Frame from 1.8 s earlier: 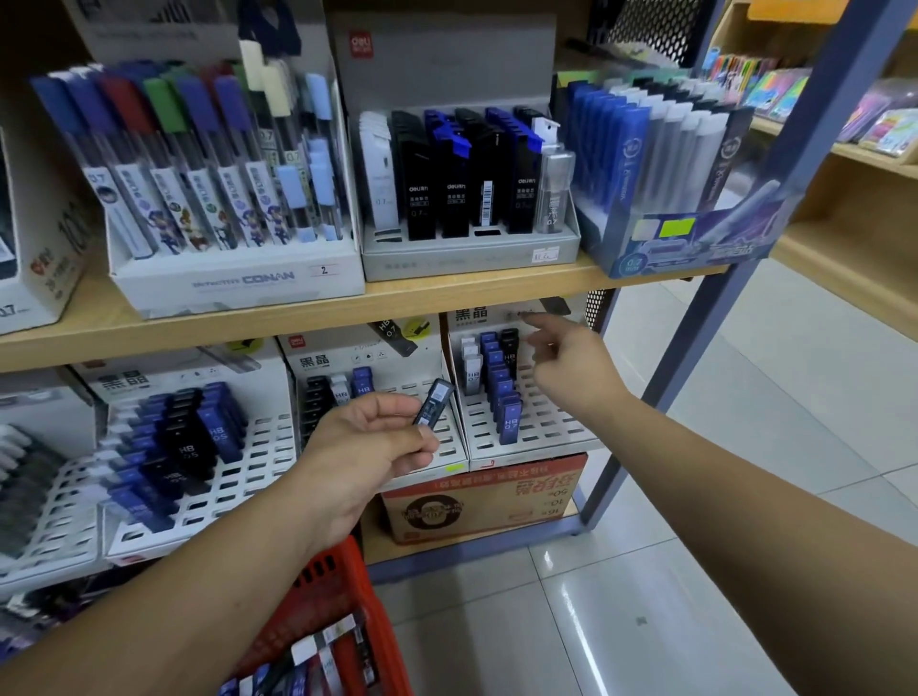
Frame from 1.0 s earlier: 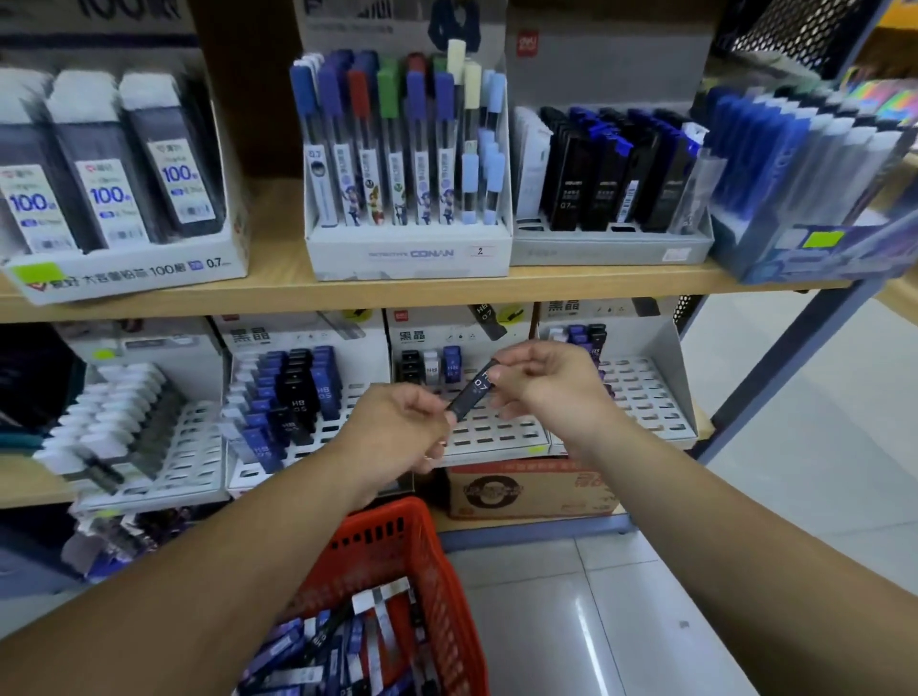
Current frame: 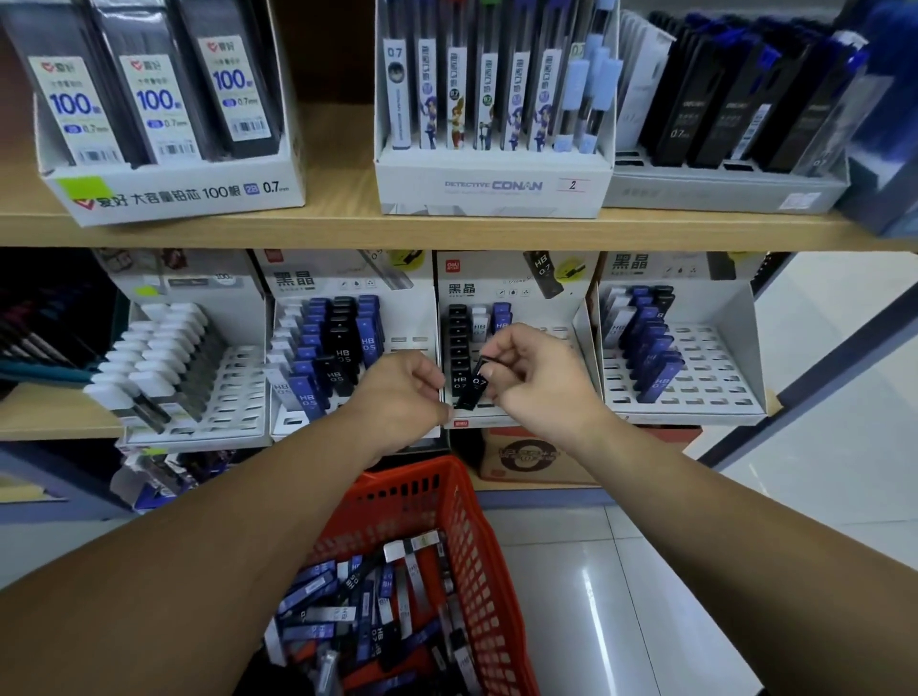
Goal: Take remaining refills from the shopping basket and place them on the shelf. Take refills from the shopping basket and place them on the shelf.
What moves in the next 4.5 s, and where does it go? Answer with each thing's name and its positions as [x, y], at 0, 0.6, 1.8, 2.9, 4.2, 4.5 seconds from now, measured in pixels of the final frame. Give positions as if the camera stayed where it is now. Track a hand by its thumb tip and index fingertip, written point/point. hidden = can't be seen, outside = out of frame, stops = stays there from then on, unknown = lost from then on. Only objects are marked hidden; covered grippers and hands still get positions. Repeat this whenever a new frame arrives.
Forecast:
red shopping basket: [394, 588] [394, 588] [569, 656] [648, 635] stops
bunch of lead refill cases: hidden hidden hidden [516, 596] [504, 574] [512, 577]
left hand: [454, 414]/[444, 387] [422, 454]/[413, 433] [588, 654]/[580, 639] [543, 632]/[511, 565] [519, 601]/[491, 575] [524, 603]/[495, 581]
right hand: [493, 374]/[483, 363] [464, 393]/[458, 373] [736, 614]/[745, 634] [566, 600]/[634, 579] [593, 600]/[599, 626] [583, 599]/[579, 611]

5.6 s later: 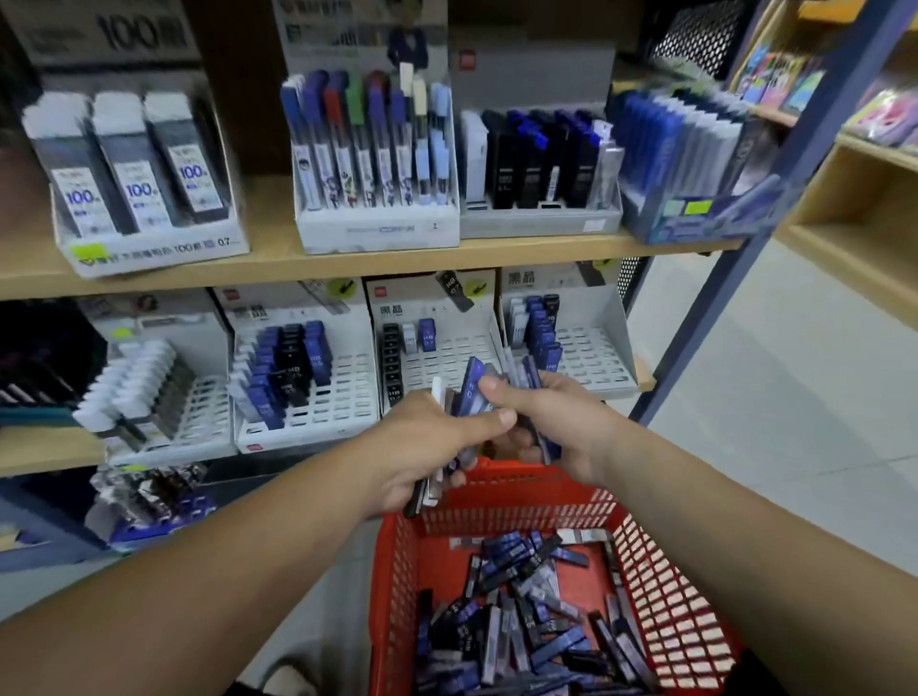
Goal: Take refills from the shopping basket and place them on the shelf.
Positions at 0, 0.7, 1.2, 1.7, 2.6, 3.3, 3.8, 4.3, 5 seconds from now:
bunch of lead refill cases: [452, 423] [425, 369] [451, 377] [473, 382] [470, 379] [508, 366] [519, 355] [514, 346] [496, 342]
blue lead refill case: [539, 409] [525, 378] [535, 379] [544, 381] [566, 389] [601, 366] [597, 322] [579, 314] [572, 310]
clear lead refill case: [514, 385] [507, 369] [513, 380] [528, 393] [522, 378] [553, 371] [560, 360] [555, 351] [540, 344]
left hand: [522, 413]/[478, 439] [482, 373]/[467, 372] [502, 375]/[485, 387] [522, 378]/[499, 382] [503, 396]/[494, 395] [542, 377]/[523, 379] [546, 364]/[531, 369] [564, 356]/[520, 362] [530, 354]/[515, 362]
right hand: [477, 384]/[486, 394] [501, 327]/[480, 350] [501, 343]/[489, 357] [535, 327]/[509, 355] [565, 334]/[532, 355] [592, 386]/[575, 370] [617, 320]/[618, 302] [603, 312]/[588, 303] [576, 293]/[581, 311]

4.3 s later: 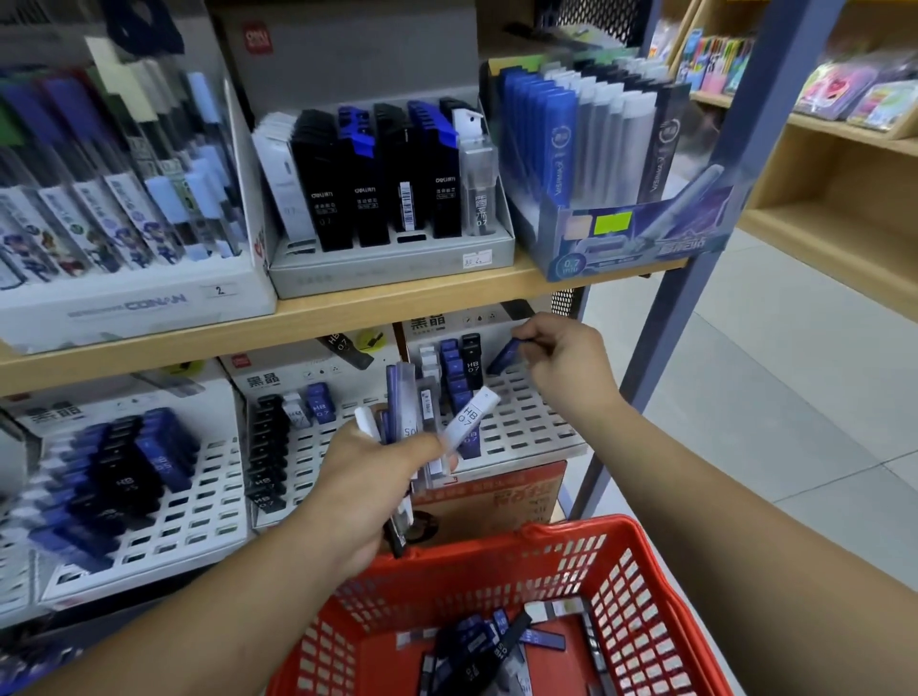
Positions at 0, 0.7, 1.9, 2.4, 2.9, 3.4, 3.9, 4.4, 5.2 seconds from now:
bunch of lead refill cases: [407, 423] [384, 421] [348, 448] [334, 441] [321, 437] [340, 460] [343, 466] [349, 483] [322, 459]
clear lead refill case: [465, 423] [444, 415] [433, 391] [427, 388] [420, 384] hidden hidden hidden hidden
clear lead refill case: hidden hidden [394, 436] [398, 416] [445, 364] [428, 381] [431, 396] [430, 407] [430, 407]
clear lead refill case: hidden hidden hidden hidden hidden hidden hidden [379, 429] [417, 439]
left hand: [468, 439]/[426, 437] [429, 432]/[414, 443] [406, 465]/[392, 459] [379, 443]/[371, 438] [373, 438]/[369, 437] [393, 455]/[389, 456] [395, 462]/[396, 458] [415, 486]/[401, 473] [379, 421]/[373, 418]
right hand: [535, 352]/[515, 343] [491, 337]/[501, 359] [447, 367]/[437, 366] [445, 390]/[407, 376] [437, 372]/[445, 323] [443, 363]/[431, 351] [435, 381]/[424, 379] [394, 398]/[388, 380] [445, 417]/[442, 404]

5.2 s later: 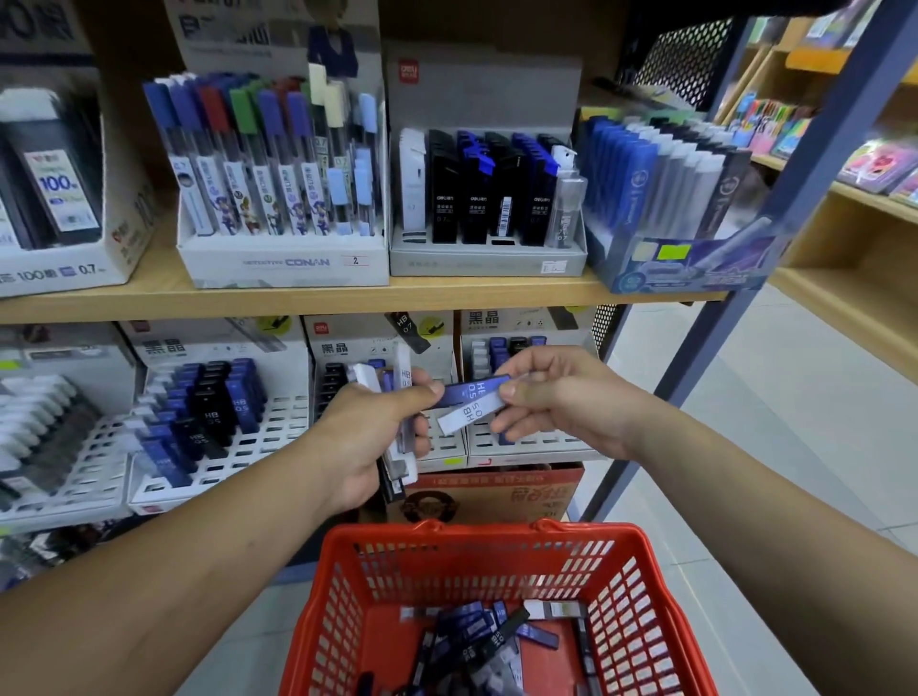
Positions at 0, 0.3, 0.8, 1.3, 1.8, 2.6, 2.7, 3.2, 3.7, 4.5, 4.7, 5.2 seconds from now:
bunch of lead refill cases: [393, 416] [352, 410] [340, 452] [184, 498] [138, 507] [73, 516] [73, 515] [49, 512] outside outside outside [89, 516]
clear lead refill case: [472, 413] [449, 448] [433, 414] [272, 428] [285, 445] [235, 404] [220, 405] [215, 415] [109, 464] [120, 466] hidden hidden
blue HB 0.5 lead refill case: [470, 390] [437, 400] [415, 440] [263, 473] [212, 479] [93, 467] [92, 463] [66, 455] [16, 480] [14, 479] [50, 471] [206, 398]
left hand: [444, 392]/[438, 389] [401, 385]/[396, 366] [393, 449]/[386, 437] [253, 482]/[257, 463] [202, 492]/[197, 465] [126, 499]/[134, 494] [127, 490]/[136, 497] [106, 480]/[114, 482] [52, 509]/[72, 498] [53, 507]/[65, 489] [73, 499]/[82, 489] [163, 476]/[149, 491]
right hand: [500, 398]/[496, 388] [472, 428]/[459, 416] [463, 419]/[458, 418] [305, 434]/[317, 437] [310, 453]/[317, 457] [234, 421]/[241, 412] [230, 396]/[232, 407] [228, 414]/[232, 395] [122, 449]/[114, 442] [133, 457]/[128, 438] [125, 407]/[117, 398] [249, 383]/[235, 369]

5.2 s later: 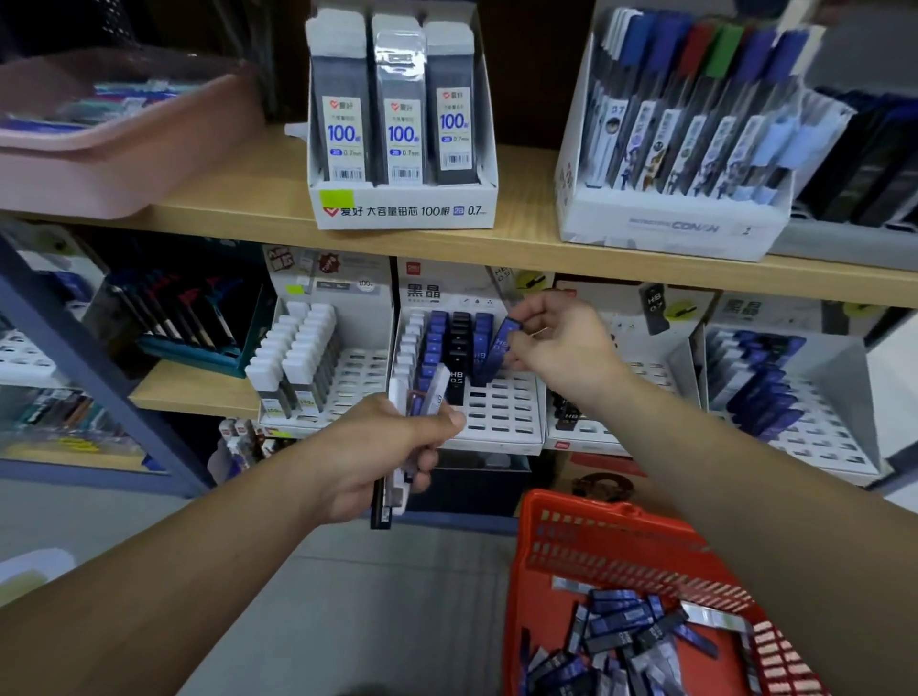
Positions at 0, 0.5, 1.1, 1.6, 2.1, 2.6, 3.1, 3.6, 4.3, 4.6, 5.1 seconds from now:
bunch of lead refill cases: [404, 442] [398, 441] [398, 455] [442, 435] [455, 422] [455, 418] [502, 401] [558, 406] [539, 407] [540, 409] [558, 418]
blue HB 0.5 lead refill case: [496, 350] [485, 373] [488, 369] [491, 365] [491, 365] [491, 365] hidden hidden hidden hidden hidden
clear lead refill case: [433, 395] [434, 385] [456, 367] [515, 328] [515, 336] [504, 333] stops
blue HB 0.7 lead refill case: hidden hidden hidden [456, 425] [464, 402] [469, 402] [559, 373] [647, 345] [613, 364] [606, 358] hidden
white-capped lead refill case: hidden hidden hidden hidden hidden [455, 390] [510, 384] [565, 401] [549, 389] [551, 388] [573, 404]
left hand: [467, 418]/[449, 430] [456, 408]/[455, 411] [473, 416]/[455, 440] [479, 381]/[483, 395] [478, 347]/[496, 373] [511, 399]/[492, 403] [564, 390]/[539, 382] [589, 346]/[586, 387] [551, 370]/[561, 382] [559, 363]/[572, 377] [588, 359]/[599, 388]
right hand: [515, 341]/[513, 325] [498, 368]/[487, 364] [489, 354]/[487, 340] [530, 318]/[529, 319] [531, 326]/[518, 319] [523, 338]/[508, 307] [573, 349]/[577, 353] [666, 328]/[671, 323] [639, 357]/[623, 352] [626, 363]/[610, 357] [580, 355]/[582, 371]

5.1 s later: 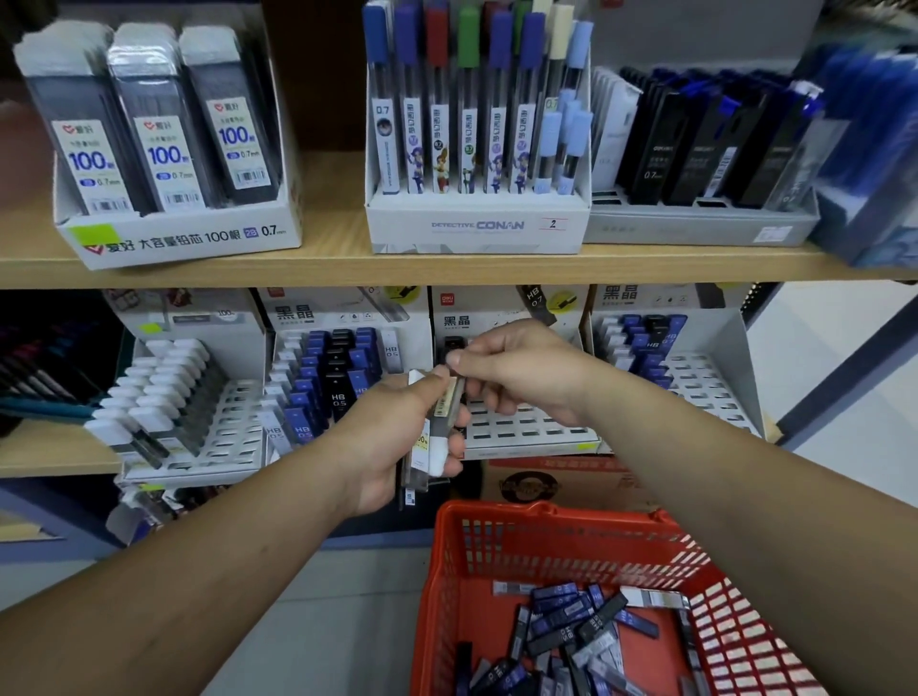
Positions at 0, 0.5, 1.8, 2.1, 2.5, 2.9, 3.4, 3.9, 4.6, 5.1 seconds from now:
bunch of lead refill cases: [427, 433] [348, 455] [104, 554] [93, 537] [67, 544] [70, 540] [61, 539] hidden hidden hidden
white-capped lead refill case: [443, 416] [419, 381] [174, 416] [155, 436] [162, 432] [142, 440] [152, 442] [152, 414] stops
white-capped lead refill case: hidden [352, 426] [126, 494] [109, 499] [84, 504] [89, 490] [92, 473] [160, 405] [218, 362] [223, 356]
black lead refill case: hidden hidden [84, 614] [64, 615] [39, 620] [40, 617] [19, 626] [79, 560] [138, 465] [132, 455]
left hand: [452, 367]/[469, 396] [385, 384]/[396, 402] [145, 500]/[143, 507] [122, 485]/[144, 488] [74, 478]/[122, 498] [69, 465]/[112, 488] [89, 515]/[114, 486] [113, 497]/[138, 448] [133, 460]/[149, 436] [128, 445]/[140, 417]
right hand: [448, 363]/[455, 379] [448, 359]/[443, 355] [180, 395]/[167, 388] [158, 422]/[148, 407] [161, 419]/[156, 405] [141, 434]/[129, 425] [152, 437]/[132, 411] [182, 368]/[163, 348] [219, 338]/[215, 327] [233, 333]/[225, 334]

